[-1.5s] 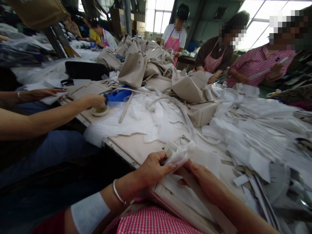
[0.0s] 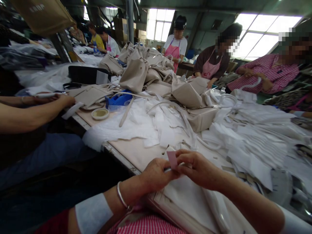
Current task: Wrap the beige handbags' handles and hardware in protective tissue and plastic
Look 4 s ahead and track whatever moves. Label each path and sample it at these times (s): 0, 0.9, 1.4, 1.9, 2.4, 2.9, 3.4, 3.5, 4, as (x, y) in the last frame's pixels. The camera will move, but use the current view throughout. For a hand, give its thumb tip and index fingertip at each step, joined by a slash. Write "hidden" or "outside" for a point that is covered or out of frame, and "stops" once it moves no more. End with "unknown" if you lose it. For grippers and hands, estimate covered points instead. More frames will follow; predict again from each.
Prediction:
tissue-wrapped beige strap: (172, 162) (181, 168) (174, 170) (180, 166) (184, 163) (183, 165) (174, 168) (172, 168) (169, 168)
left hand: (182, 174)/(181, 175) (178, 176)/(177, 176) (177, 181)/(178, 176) (176, 173)/(175, 176) (181, 171)/(179, 172) (181, 174)/(179, 175) (176, 176)/(175, 176) (175, 176)/(174, 176) (172, 179)/(171, 177)
right hand: (178, 169)/(175, 172) (220, 168)/(214, 159) (175, 169)/(181, 176) (190, 154)/(192, 160) (201, 184)/(198, 183) (207, 171)/(199, 161) (175, 165)/(179, 173) (173, 165)/(177, 173) (169, 167)/(174, 173)

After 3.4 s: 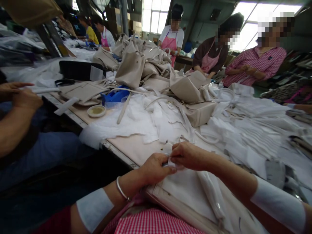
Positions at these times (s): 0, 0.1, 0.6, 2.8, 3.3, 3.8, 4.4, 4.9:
tissue-wrapped beige strap: (173, 162) (171, 162) (168, 163) (174, 159) (173, 157) (175, 153) (170, 157) (170, 152)
left hand: (175, 170)/(174, 170) (174, 171)/(173, 171) (171, 173)/(171, 172) (173, 168)/(171, 171) (175, 163)/(172, 163) (173, 160)/(170, 157) (172, 164)/(172, 167) (171, 163)/(170, 164)

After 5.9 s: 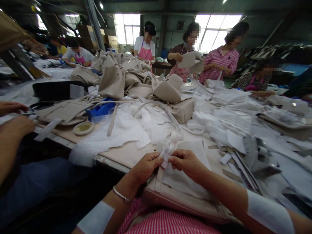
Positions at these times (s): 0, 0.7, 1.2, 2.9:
tissue-wrapped beige strap: (167, 153) (169, 152) (171, 156) (163, 141)
left hand: (166, 157)/(169, 167) (172, 164)/(166, 155) (174, 154)/(173, 155) (157, 96)/(153, 97)
right hand: (167, 159)/(171, 165) (192, 160)/(185, 157) (196, 165)/(191, 160) unknown

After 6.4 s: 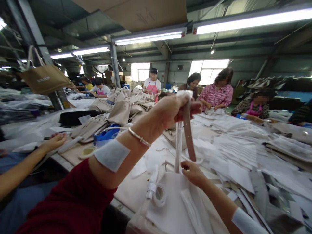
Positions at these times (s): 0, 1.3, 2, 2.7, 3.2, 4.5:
tissue-wrapped beige strap: (182, 124) (172, 148) (173, 155) (175, 156) (174, 156) (171, 158)
left hand: (190, 94)/(196, 98) (174, 159)/(175, 166) (176, 168)/(174, 170) (177, 172)/(176, 176) (177, 172)/(175, 174) (173, 175)/(168, 183)
right hand: (182, 169)/(181, 169) (178, 167)/(177, 169) (182, 168)/(175, 164) (179, 170)/(180, 176) (178, 173)/(178, 180) (172, 180)/(173, 185)

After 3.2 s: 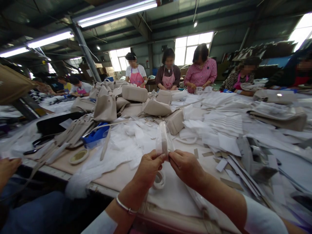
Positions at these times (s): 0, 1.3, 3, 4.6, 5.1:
tissue-wrapped beige strap: (164, 141) (161, 144) (162, 150) (161, 160) (165, 159)
left hand: (169, 156)/(168, 158) (164, 160)/(162, 168) (164, 164)/(165, 171) (165, 170)/(164, 177) (169, 173)/(168, 178)
right hand: (171, 157)/(172, 163) (165, 164)/(166, 169) (166, 166)/(169, 171) unknown

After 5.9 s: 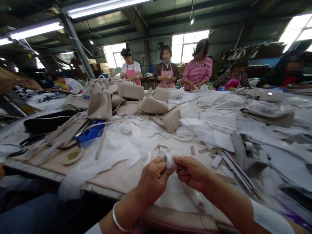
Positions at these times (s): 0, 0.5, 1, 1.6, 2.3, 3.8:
beige handbag with tissue cover: (175, 201) (175, 201) (175, 201) (175, 201) (178, 194) (153, 188)
tissue-wrapped beige strap: (169, 161) (171, 159) (171, 160) (170, 157) (170, 159) (174, 178)
left hand: (172, 171)/(172, 177) (177, 161)/(175, 172) (176, 168)/(170, 175) (175, 155)/(169, 161) (175, 155)/(169, 162) (177, 195)/(178, 198)
right hand: (174, 157)/(179, 164) (175, 170)/(173, 174) (174, 158)/(179, 163) (177, 163)/(179, 169) (196, 195)/(195, 194) (179, 195)/(183, 200)

